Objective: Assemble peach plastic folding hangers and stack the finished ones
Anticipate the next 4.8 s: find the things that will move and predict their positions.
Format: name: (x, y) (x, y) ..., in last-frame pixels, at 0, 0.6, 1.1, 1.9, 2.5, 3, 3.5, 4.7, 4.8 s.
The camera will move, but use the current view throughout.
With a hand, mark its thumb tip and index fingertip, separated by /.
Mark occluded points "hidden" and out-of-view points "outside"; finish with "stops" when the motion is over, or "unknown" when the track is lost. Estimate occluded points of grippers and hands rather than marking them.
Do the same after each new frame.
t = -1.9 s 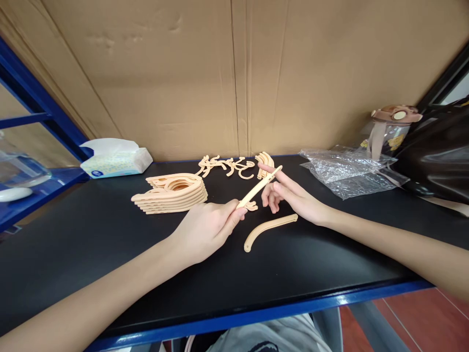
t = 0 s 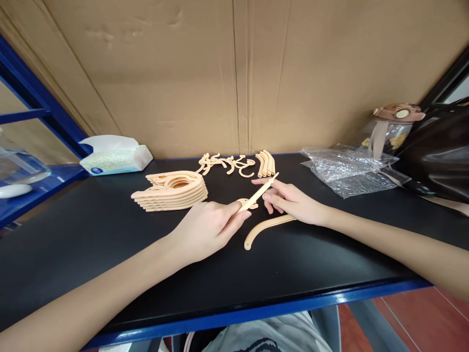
peach hanger hook with attached arm: (261, 191) (261, 191) (261, 190) (261, 190) (261, 201) (261, 188) (260, 190) (265, 202) (266, 201)
left hand: (247, 212)/(240, 220) (246, 212)/(239, 221) (245, 212)/(240, 220) (245, 213)/(240, 220) (250, 222)/(231, 232) (245, 213)/(236, 221) (249, 220)/(235, 233) (249, 219)/(245, 219) (249, 219)/(245, 218)
right hand: (264, 196)/(251, 182) (264, 196)/(251, 184) (264, 197)/(251, 184) (264, 197)/(251, 183) (268, 194)/(255, 200) (273, 181)/(262, 186) (271, 181)/(257, 181) (266, 194)/(269, 190) (266, 194)/(269, 190)

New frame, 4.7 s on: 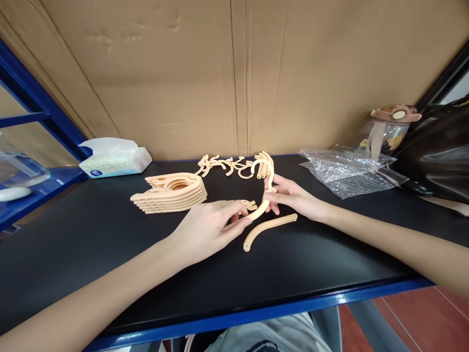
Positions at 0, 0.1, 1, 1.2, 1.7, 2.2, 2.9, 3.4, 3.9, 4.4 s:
peach hanger hook with attached arm: (265, 203) (265, 202) (262, 214) (261, 215) (257, 216) (249, 209) (246, 209) (245, 210) (248, 216) (251, 218)
curved peach hanger arm: (268, 224) (268, 224) (268, 224) (269, 227) (269, 225) (269, 212) (269, 213) (272, 211) (276, 207) (276, 207)
left hand: (248, 221)/(244, 220) (248, 221)/(244, 220) (251, 232)/(261, 207) (249, 236)/(263, 209) (244, 239)/(263, 208) (240, 225)/(252, 213) (247, 218)/(242, 224) (247, 218)/(238, 233) (250, 224)/(242, 235) (251, 227)/(245, 237)
right hand: (265, 196)/(268, 192) (265, 196)/(268, 191) (259, 228)/(253, 207) (263, 246)/(251, 220) (263, 243)/(247, 222) (261, 216)/(258, 218) (267, 208)/(251, 211) (261, 220)/(260, 219) stops

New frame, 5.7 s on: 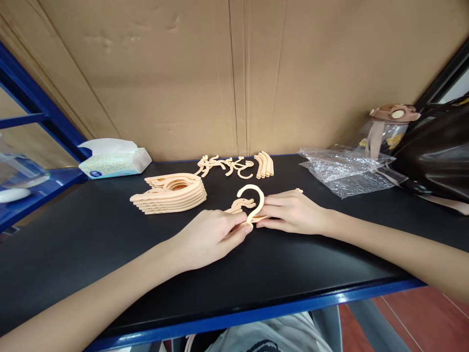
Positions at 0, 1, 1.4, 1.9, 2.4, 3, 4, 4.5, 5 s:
left hand: (250, 227)/(237, 238) (249, 227)/(239, 237) (250, 228)/(237, 238) (250, 234)/(241, 239) (246, 224)/(241, 234) (245, 218)/(241, 228) (249, 222)/(240, 237) stops

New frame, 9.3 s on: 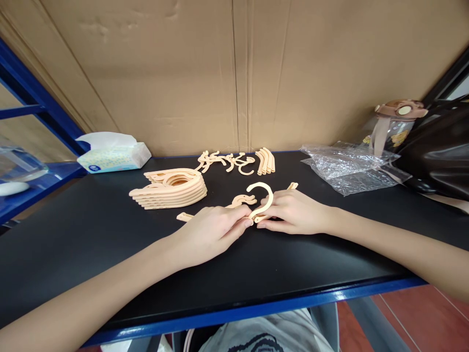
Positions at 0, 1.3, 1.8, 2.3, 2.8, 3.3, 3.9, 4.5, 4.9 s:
left hand: (249, 220)/(243, 230) (250, 224)/(242, 232) (251, 226)/(241, 234) (252, 228)/(239, 236) (251, 230)/(239, 237) (250, 235)/(250, 233) (250, 221)/(242, 229) stops
right hand: (260, 227)/(255, 223) (260, 226)/(257, 223) (260, 225)/(254, 223) (260, 223)/(254, 222) (260, 223)/(257, 221) (261, 223)/(260, 220) (259, 218)/(254, 214) stops

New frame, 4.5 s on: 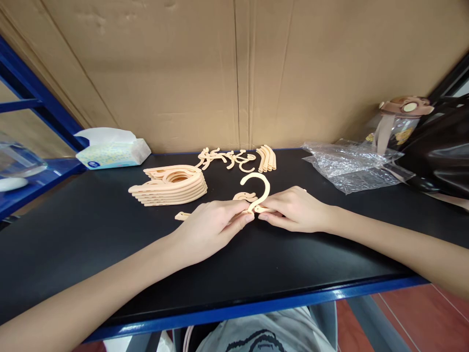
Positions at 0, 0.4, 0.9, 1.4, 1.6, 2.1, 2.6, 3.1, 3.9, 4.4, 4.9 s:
peach hanger hook with attached arm: (251, 207) (251, 208) (252, 209) (252, 209) (252, 210) (251, 211) (253, 213) (254, 216) stops
left hand: (251, 215)/(242, 227) (252, 216)/(245, 227) (253, 216)/(245, 228) (254, 219)/(245, 230) (254, 219)/(246, 230) (252, 220)/(243, 230) (253, 220)/(242, 230) (253, 224)/(244, 231) (253, 227)/(242, 235) (251, 228)/(241, 234) (250, 231)/(247, 232)

